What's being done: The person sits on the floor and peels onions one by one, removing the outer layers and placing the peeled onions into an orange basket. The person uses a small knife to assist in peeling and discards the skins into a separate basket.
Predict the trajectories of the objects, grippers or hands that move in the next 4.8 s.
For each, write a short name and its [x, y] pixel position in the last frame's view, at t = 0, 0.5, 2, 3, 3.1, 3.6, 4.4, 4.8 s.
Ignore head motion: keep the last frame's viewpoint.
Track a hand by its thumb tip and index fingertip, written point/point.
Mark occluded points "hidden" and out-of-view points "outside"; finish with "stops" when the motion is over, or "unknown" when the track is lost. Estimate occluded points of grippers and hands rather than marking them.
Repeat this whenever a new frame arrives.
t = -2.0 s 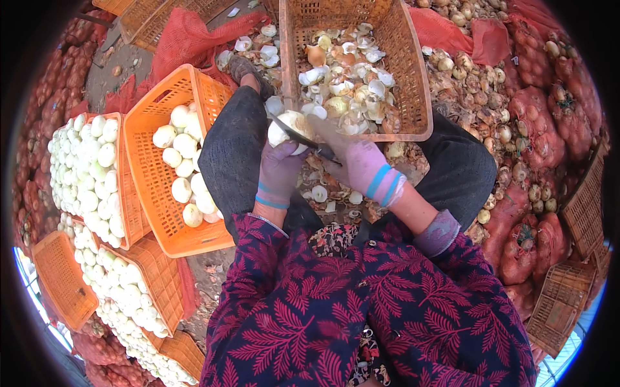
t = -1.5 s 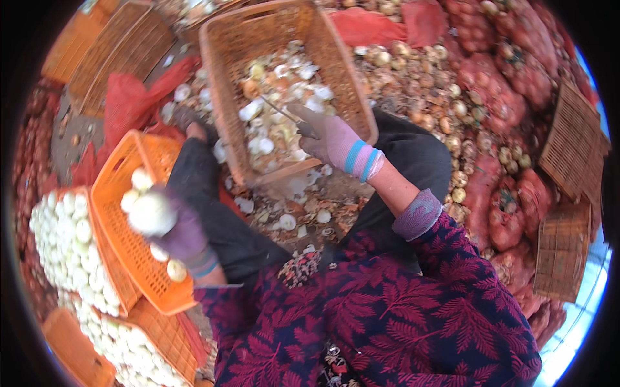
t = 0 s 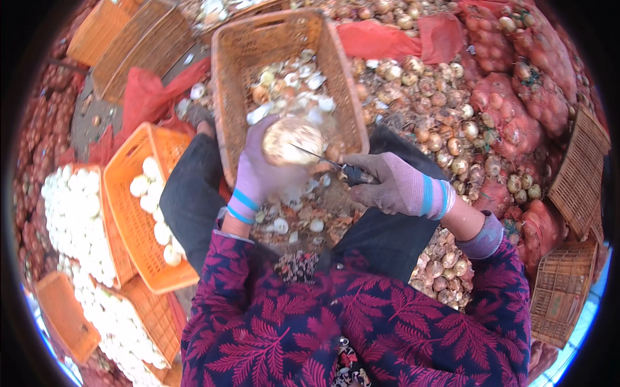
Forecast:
small knife: [331, 163] [267, 195] [273, 180] hidden hidden hidden [255, 179] [264, 176]
large onion: [293, 142] [246, 185] [249, 180] [247, 187] [247, 194] [250, 168] [241, 182] [240, 179]
left hand: [298, 162]/[275, 117] [257, 201]/[227, 168] [265, 194]/[231, 169] [256, 202]/[231, 167] [254, 207]/[233, 173] [244, 193]/[221, 146] [252, 190]/[224, 165] [248, 186]/[225, 164]
right hand: [355, 196]/[338, 171] [290, 212]/[271, 180] [274, 190]/[261, 161] [278, 192]/[270, 166] [277, 196]/[267, 169] [271, 153]/[261, 159] [277, 196]/[260, 160] [281, 192]/[268, 159]

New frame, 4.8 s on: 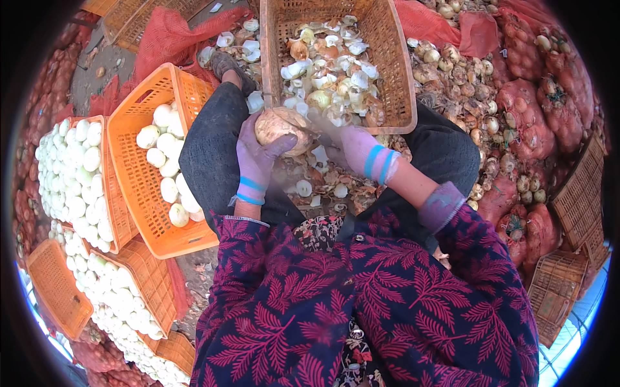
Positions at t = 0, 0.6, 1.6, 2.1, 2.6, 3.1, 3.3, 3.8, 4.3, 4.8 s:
small knife: [308, 132] [302, 117] [327, 135] [332, 160] [318, 141] [335, 99] [335, 95] [335, 83] [335, 73] [348, 105]
large onion: [283, 132] [281, 137] [293, 128] [290, 130] [284, 118] [279, 126] [286, 121] [293, 111] [280, 119] [294, 130]
left hand: [295, 139]/[264, 114] [286, 148]/[264, 121] [299, 145]/[274, 107] [291, 150]/[266, 109] [294, 136]/[265, 114] [286, 141]/[258, 117] [296, 145]/[262, 114] [304, 134]/[270, 107] [293, 137]/[262, 111] [298, 146]/[277, 115]
right hand: [325, 151]/[314, 114] [309, 143]/[297, 113] [336, 164]/[321, 123] [346, 196]/[329, 158] [330, 167]/[328, 122] [330, 119]/[330, 93] [307, 109]/[305, 102] [317, 87]/[318, 74] [329, 86]/[330, 72] [355, 131]/[346, 94]

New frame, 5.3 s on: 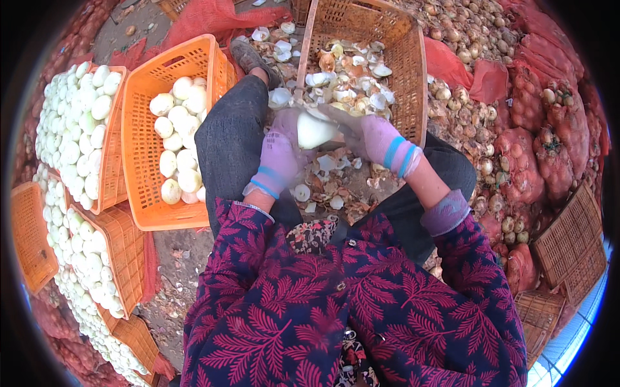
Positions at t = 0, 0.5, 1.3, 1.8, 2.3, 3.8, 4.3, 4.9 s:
small knife: [327, 118] [348, 112] [315, 109] [310, 118] [360, 111] [313, 137] [350, 113] [304, 138]
large onion: [314, 129] [308, 134] [309, 136] [308, 142] [308, 139] [306, 128] [304, 133] [295, 137]
left hand: [313, 149]/[301, 111] [306, 152]/[294, 111] [309, 147]/[298, 117] [311, 151]/[302, 117] [306, 154]/[293, 118] [312, 145]/[292, 112] [307, 149]/[292, 113] [295, 148]/[296, 122]
right hand: [345, 140]/[325, 104] [355, 134]/[352, 104] [329, 134]/[333, 119] [327, 145]/[331, 124] [360, 133]/[365, 101] [324, 159]/[324, 115] [350, 137]/[348, 114] [320, 158]/[315, 114]

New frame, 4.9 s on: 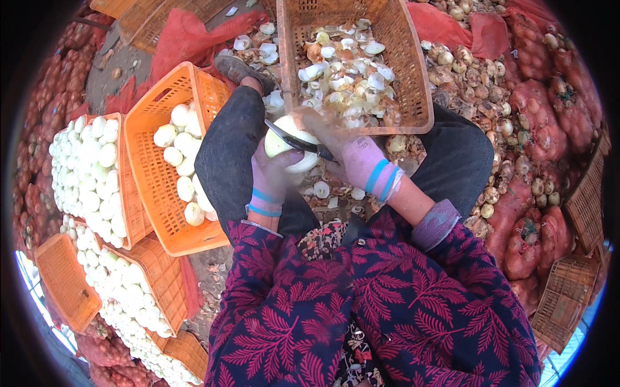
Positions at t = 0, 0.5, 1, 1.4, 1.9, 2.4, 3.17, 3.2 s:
small knife: [301, 143] [306, 147] [369, 125] [396, 142] [376, 159] [386, 134] [469, 85] [462, 83]
large onion: [293, 143] [307, 163] [321, 155] [331, 151] [321, 157] [302, 172] hidden hidden
left hand: [294, 155]/[292, 127] [297, 171]/[311, 140] [308, 172]/[315, 141] [332, 171]/[332, 141] [291, 152]/[318, 134] [270, 158]/[311, 132] [168, 200]/[149, 193] [170, 190]/[147, 180]
right hand: [324, 158]/[306, 116] [339, 155]/[306, 129] [381, 160]/[384, 106] [389, 160]/[386, 105] [387, 176]/[389, 112] [385, 163]/[379, 120] [462, 91]/[460, 80] [460, 91]/[458, 83]

